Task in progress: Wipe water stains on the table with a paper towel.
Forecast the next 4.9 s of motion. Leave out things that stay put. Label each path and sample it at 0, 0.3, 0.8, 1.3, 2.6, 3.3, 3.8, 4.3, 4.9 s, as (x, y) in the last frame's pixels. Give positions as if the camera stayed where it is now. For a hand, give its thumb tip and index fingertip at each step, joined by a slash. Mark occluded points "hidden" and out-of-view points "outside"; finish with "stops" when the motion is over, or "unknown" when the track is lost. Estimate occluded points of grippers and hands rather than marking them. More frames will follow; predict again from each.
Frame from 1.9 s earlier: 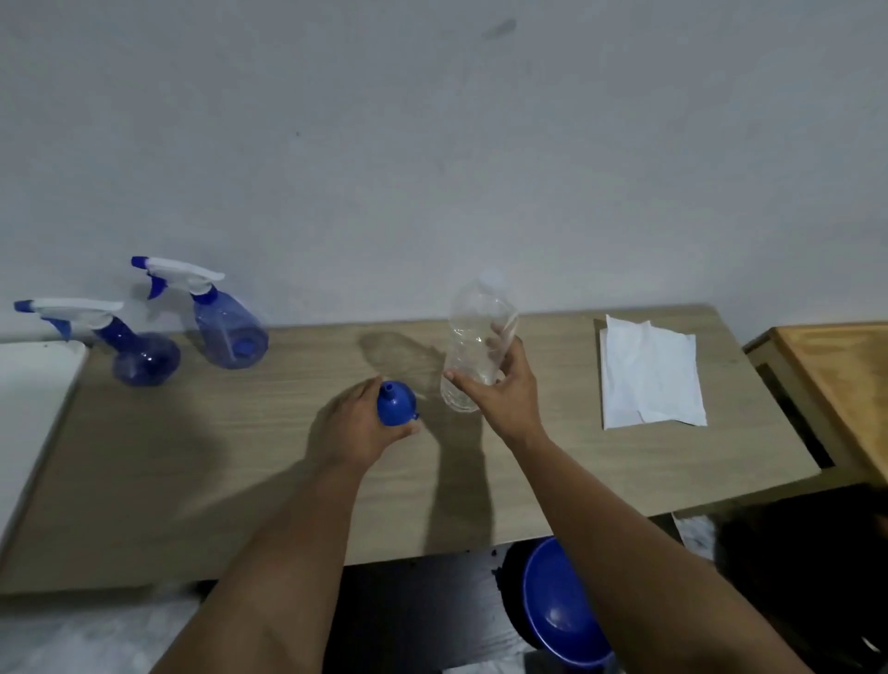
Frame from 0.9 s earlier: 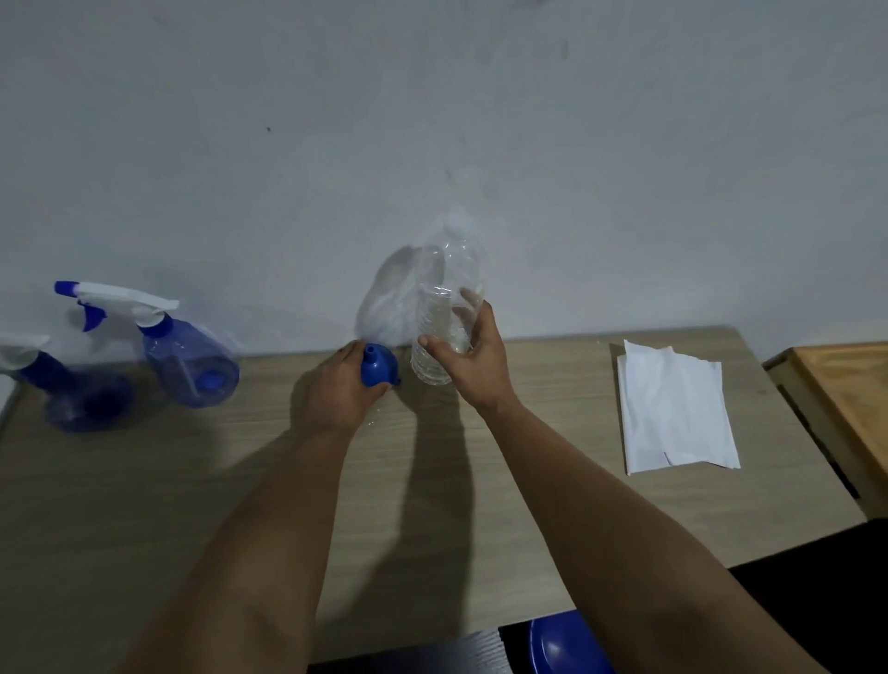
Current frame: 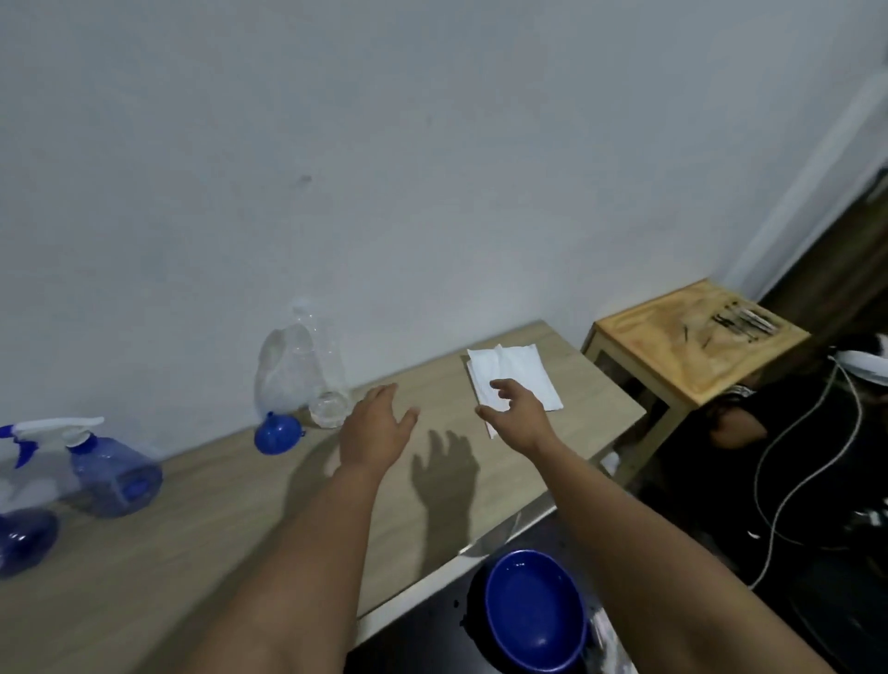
white paper towel sheet: (512, 378) (512, 378) (512, 378) (516, 381) (526, 374) (544, 370) (450, 289) (222, 452) (139, 499)
left hand: (416, 406)/(393, 386) (499, 400)/(481, 385) (508, 394)/(489, 383) (491, 383)/(486, 385) (499, 367)/(498, 365) (509, 314)/(517, 307) (404, 265)/(424, 260) (123, 459)/(157, 433) outside/(58, 530)
right hand: (476, 409)/(491, 386) (539, 374)/(544, 361) (546, 365)/(545, 355) (544, 370)/(540, 361) (558, 372)/(555, 363) (566, 337)/(562, 331) (466, 274)/(451, 294) (248, 356)/(251, 375) (160, 451)/(185, 417)

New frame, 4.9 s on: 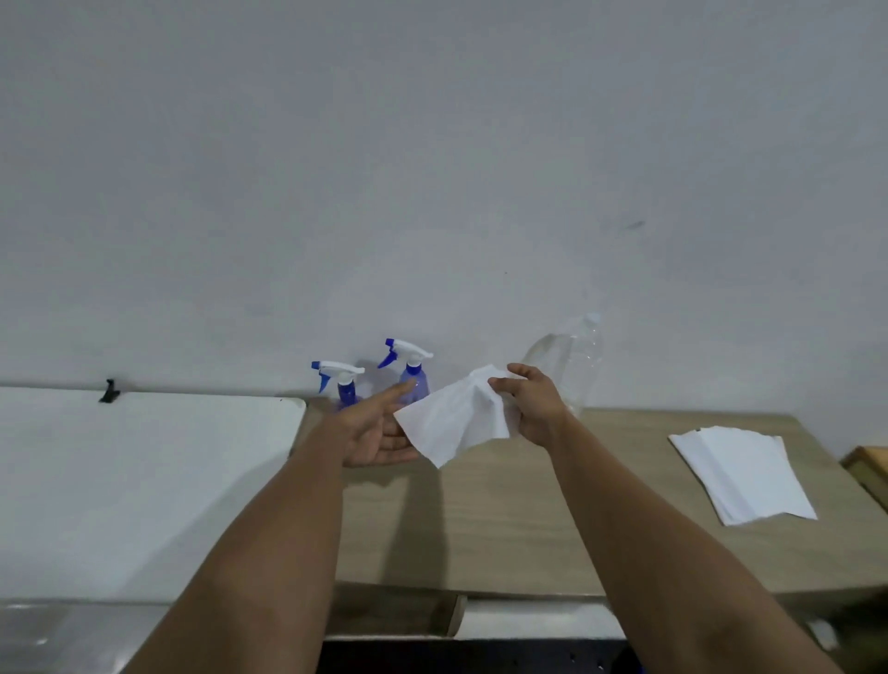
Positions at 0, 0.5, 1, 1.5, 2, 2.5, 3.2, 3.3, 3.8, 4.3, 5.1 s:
white paper towel sheet: (459, 414) (460, 419) (434, 424) (385, 448) (360, 454) (381, 455) (539, 455) (560, 457) (660, 498) (515, 499) (320, 528)
left hand: (421, 390)/(426, 411) (418, 404)/(417, 390) (393, 403)/(393, 407) (340, 434)/(346, 429) (332, 439)/(320, 428) (331, 454)/(318, 441) (420, 478)/(402, 461) (435, 477)/(416, 460) (471, 483)/(449, 468) (364, 496)/(347, 477) (268, 506)/(254, 484)
right hand: (488, 387)/(501, 371) (488, 409)/(491, 390) (473, 413)/(477, 417) (423, 434)/(420, 432) (385, 449)/(393, 432) (343, 481)/(362, 443) (502, 470)/(526, 437) (523, 473)/(546, 440) (615, 495)/(649, 476) (459, 491)/(508, 479) (262, 573)/(294, 523)

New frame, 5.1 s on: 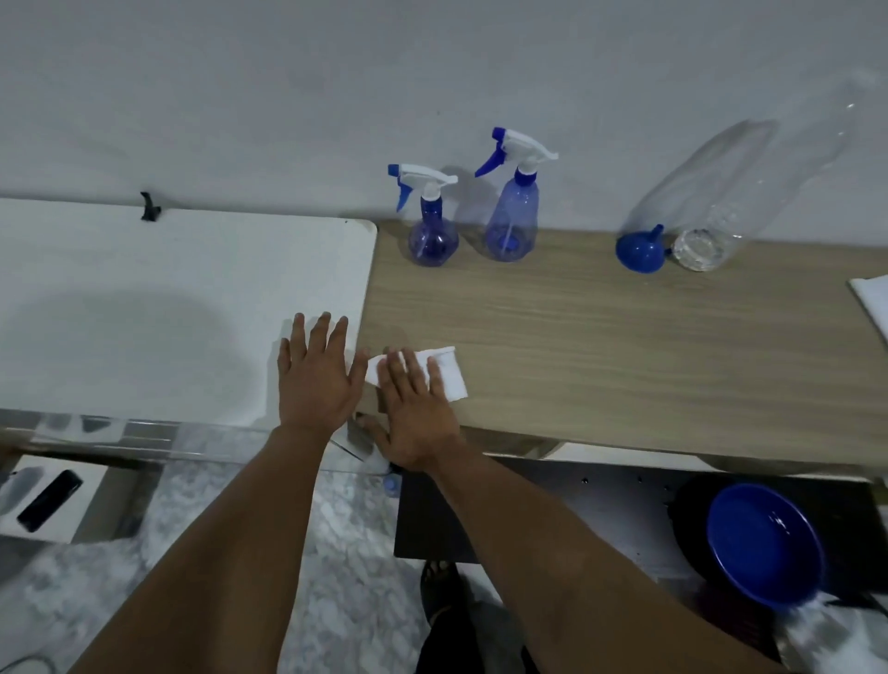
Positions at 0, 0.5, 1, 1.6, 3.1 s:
white paper towel sheet: (418, 374) (551, 414) (740, 414) (887, 456) outside
left hand: (362, 351)/(340, 324) (471, 389)/(442, 363) (634, 393)/(594, 372) (727, 428)/(686, 387) outside
right hand: (364, 416)/(387, 366) (509, 468)/(524, 405) (693, 458)/(710, 394) (863, 495)/(877, 424) outside

